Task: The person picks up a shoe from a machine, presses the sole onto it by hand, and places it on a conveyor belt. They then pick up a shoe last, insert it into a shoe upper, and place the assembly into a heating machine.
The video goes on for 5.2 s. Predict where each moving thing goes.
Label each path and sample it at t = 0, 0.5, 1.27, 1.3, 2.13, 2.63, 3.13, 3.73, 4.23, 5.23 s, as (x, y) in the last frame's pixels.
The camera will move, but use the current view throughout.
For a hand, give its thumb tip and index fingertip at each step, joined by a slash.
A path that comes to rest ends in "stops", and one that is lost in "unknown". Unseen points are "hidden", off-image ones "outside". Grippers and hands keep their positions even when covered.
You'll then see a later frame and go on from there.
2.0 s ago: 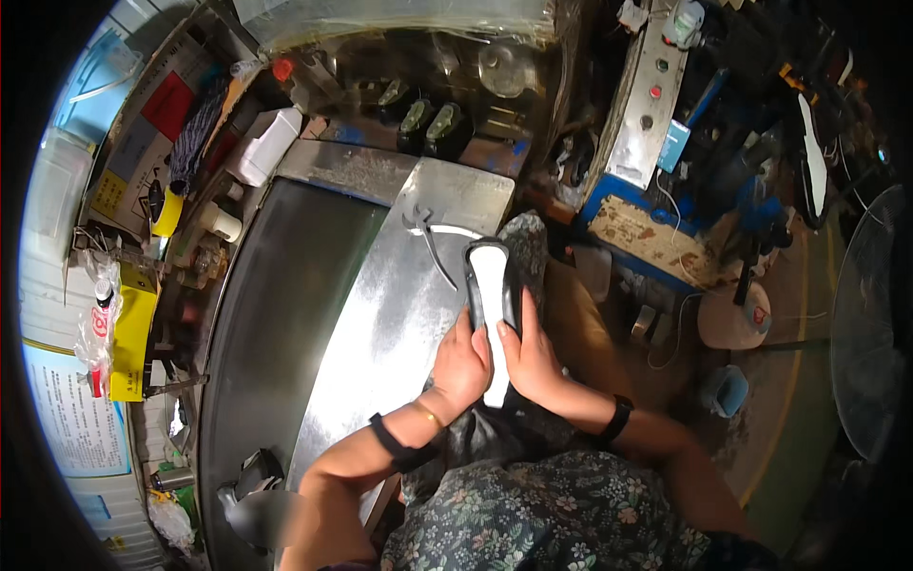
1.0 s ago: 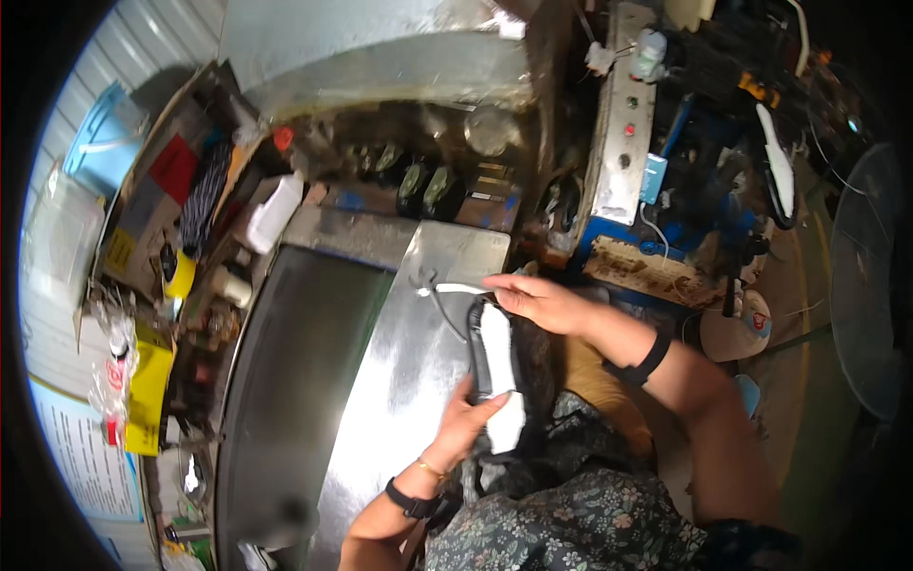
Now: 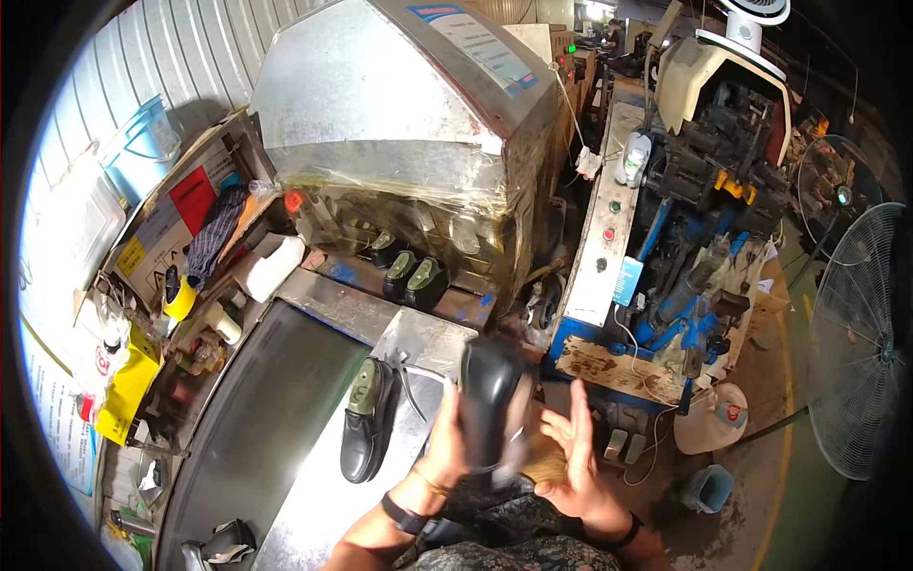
black leather shoe on a green last with white insole: (367, 418) (362, 400) (590, 354) (622, 337) (741, 245) hidden hidden hidden (740, 226) (740, 226)
black leather shoe on a green last with white insole: (492, 407) (491, 421) (473, 279) stops
black leather shoe on a green last with white insole: (228, 542) (228, 542) (228, 542) (228, 542) (228, 542) (228, 542) (214, 516) (246, 464) (436, 476) (465, 456)
left hand: (460, 388)/(497, 386) (386, 427)/(355, 404) (466, 430)/(480, 411) (478, 438)/(494, 424) (477, 459)/(482, 455) (371, 477)/(363, 466) (245, 491)/(235, 483) (269, 484)/(265, 471) (436, 402)/(462, 402) (458, 425)/(455, 396)
right hand: (542, 482)/(586, 388) (540, 425)/(522, 402) (605, 401)/(613, 340) (645, 387)/(655, 325) (716, 281)/(734, 252) unknown

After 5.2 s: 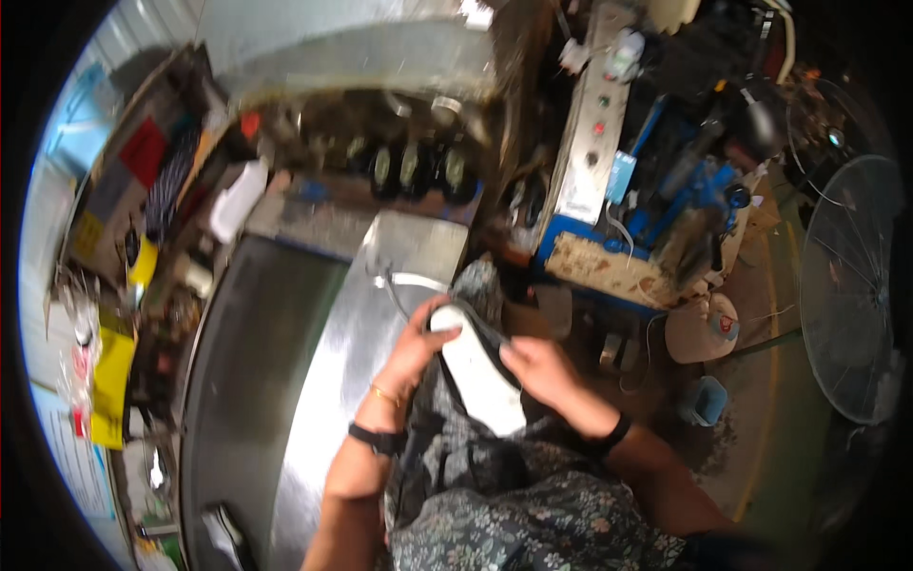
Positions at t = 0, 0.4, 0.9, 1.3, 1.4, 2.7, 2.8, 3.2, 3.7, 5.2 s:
black leather shoe on a green last with white insole: (756, 121) (756, 121) (756, 121) (756, 121) (756, 121) (714, 164) (630, 223) (338, 325) (330, 167) (344, 147)
black leather shoe on a green last with white insole: (476, 371) (471, 375) (473, 371) (442, 373) (448, 368) (365, 338) (365, 338) (365, 338) (365, 338) (754, 147)
left hand: (459, 335)/(451, 302) (468, 347)/(456, 318) (447, 328)/(458, 311) (434, 323)/(417, 333) (435, 346)/(426, 356) (433, 348)/(455, 342) (414, 298)/(477, 331) (324, 331)/(331, 316) (325, 203)/(317, 179) (462, 368)/(467, 347)
right hand: (501, 358)/(499, 356) (479, 359)/(491, 354) (489, 376)/(496, 359) (449, 368)/(477, 340) (456, 364)/(476, 339) (700, 244)/(738, 197) (642, 327)/(684, 249) (474, 354)/(463, 315) (545, 356)/(544, 356) (742, 193)/(750, 153)

